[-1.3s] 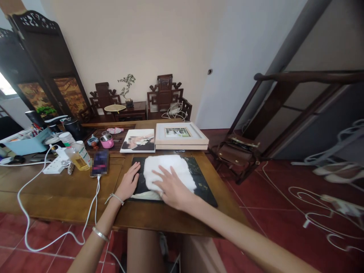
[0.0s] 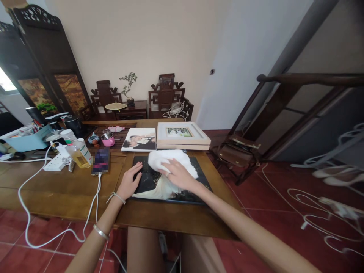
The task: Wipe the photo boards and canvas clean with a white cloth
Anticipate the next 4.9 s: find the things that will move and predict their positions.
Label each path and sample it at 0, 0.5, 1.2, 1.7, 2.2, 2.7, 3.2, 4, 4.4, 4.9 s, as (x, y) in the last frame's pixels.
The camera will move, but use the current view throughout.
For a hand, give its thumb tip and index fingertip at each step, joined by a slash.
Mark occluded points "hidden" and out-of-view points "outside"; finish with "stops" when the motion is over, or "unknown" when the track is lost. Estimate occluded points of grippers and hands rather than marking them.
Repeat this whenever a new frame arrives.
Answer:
white folded cloth: (172, 164) (168, 159) (197, 196) (198, 164) (196, 177) (200, 181) (194, 163) (184, 176) (182, 175) (175, 162)
right hand: (160, 170)/(157, 168) (158, 161)/(156, 158) (199, 221)/(191, 224) (189, 176)/(185, 174) (190, 193)/(187, 192) (197, 202)/(193, 203) (184, 173)/(182, 172) (179, 191)/(174, 190) (173, 190)/(167, 187) (165, 172)/(161, 168)

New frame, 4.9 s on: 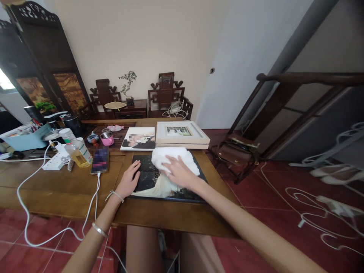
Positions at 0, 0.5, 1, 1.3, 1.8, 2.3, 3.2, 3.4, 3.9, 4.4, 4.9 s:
white folded cloth: (174, 162) (178, 196) (166, 161) (170, 186) (162, 169) (177, 177) (200, 164) (205, 190) (192, 157) (207, 202) (189, 160)
right hand: (164, 171)/(160, 168) (173, 218)/(163, 215) (154, 171)/(151, 168) (167, 209)/(158, 206) (149, 181)/(145, 176) (173, 196)/(169, 196) (189, 171)/(186, 171) (199, 207)/(200, 213) (183, 163)/(181, 163) (206, 228)/(203, 232) (178, 169)/(176, 167)

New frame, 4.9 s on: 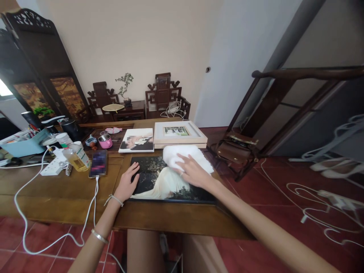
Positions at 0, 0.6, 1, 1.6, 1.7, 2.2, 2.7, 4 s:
white folded cloth: (187, 160) (179, 167) (176, 183) (165, 159) (166, 168) (176, 170) (163, 184) (198, 192)
right hand: (176, 169)/(174, 167) (170, 179)/(166, 176) (168, 203)/(161, 199) (153, 170)/(151, 167) (155, 182)/(151, 178) (163, 180)/(160, 177) (162, 205)/(158, 204) (192, 211)/(193, 215)

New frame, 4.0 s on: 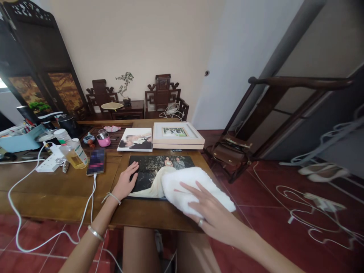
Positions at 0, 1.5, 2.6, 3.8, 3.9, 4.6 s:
white folded cloth: (195, 191) (192, 172) (181, 197) (162, 160) (160, 160) (175, 166)
right hand: (189, 210)/(190, 214) (184, 184)/(182, 186) (175, 219)/(168, 219) (149, 167)/(148, 165) (148, 168)/(146, 165) (160, 172)/(159, 169)

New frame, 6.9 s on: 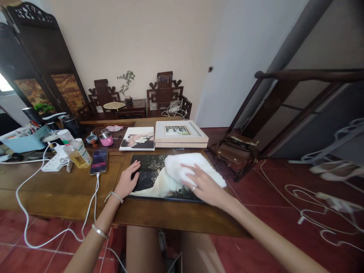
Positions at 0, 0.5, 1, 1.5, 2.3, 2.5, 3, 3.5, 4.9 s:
white folded cloth: (192, 171) (195, 182) (190, 160) (204, 198) (196, 171) (205, 195) (187, 157) (193, 181) (171, 190)
right hand: (184, 182)/(184, 184) (190, 200)/(187, 203) (179, 167)/(179, 168) (199, 217)/(196, 222) (188, 183)/(187, 186) (200, 214)/(200, 219) (177, 164)/(177, 165) (186, 198)/(185, 201) (164, 209)/(159, 209)

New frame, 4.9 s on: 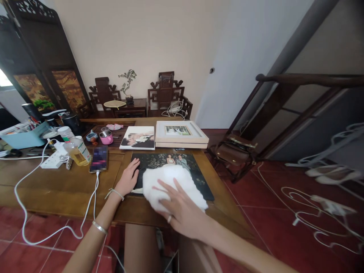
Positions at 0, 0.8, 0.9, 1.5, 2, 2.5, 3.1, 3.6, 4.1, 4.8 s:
white folded cloth: (172, 190) (167, 191) (169, 189) (156, 179) (161, 157) (178, 156) (197, 184) (196, 163) (200, 177) (207, 197)
left hand: (139, 170)/(143, 162) (139, 169)/(143, 162) (139, 169)/(142, 162) (132, 163)/(137, 156) (141, 171)/(143, 162) (142, 171)/(144, 162) stops
right hand: (164, 208)/(159, 208) (160, 215)/(153, 213) (164, 210)/(157, 210) (147, 199)/(145, 201) (148, 157)/(146, 156) (169, 158)/(168, 154) (191, 201)/(190, 203) (186, 168)/(182, 169) (192, 187)/(190, 189) (198, 213)/(200, 217)

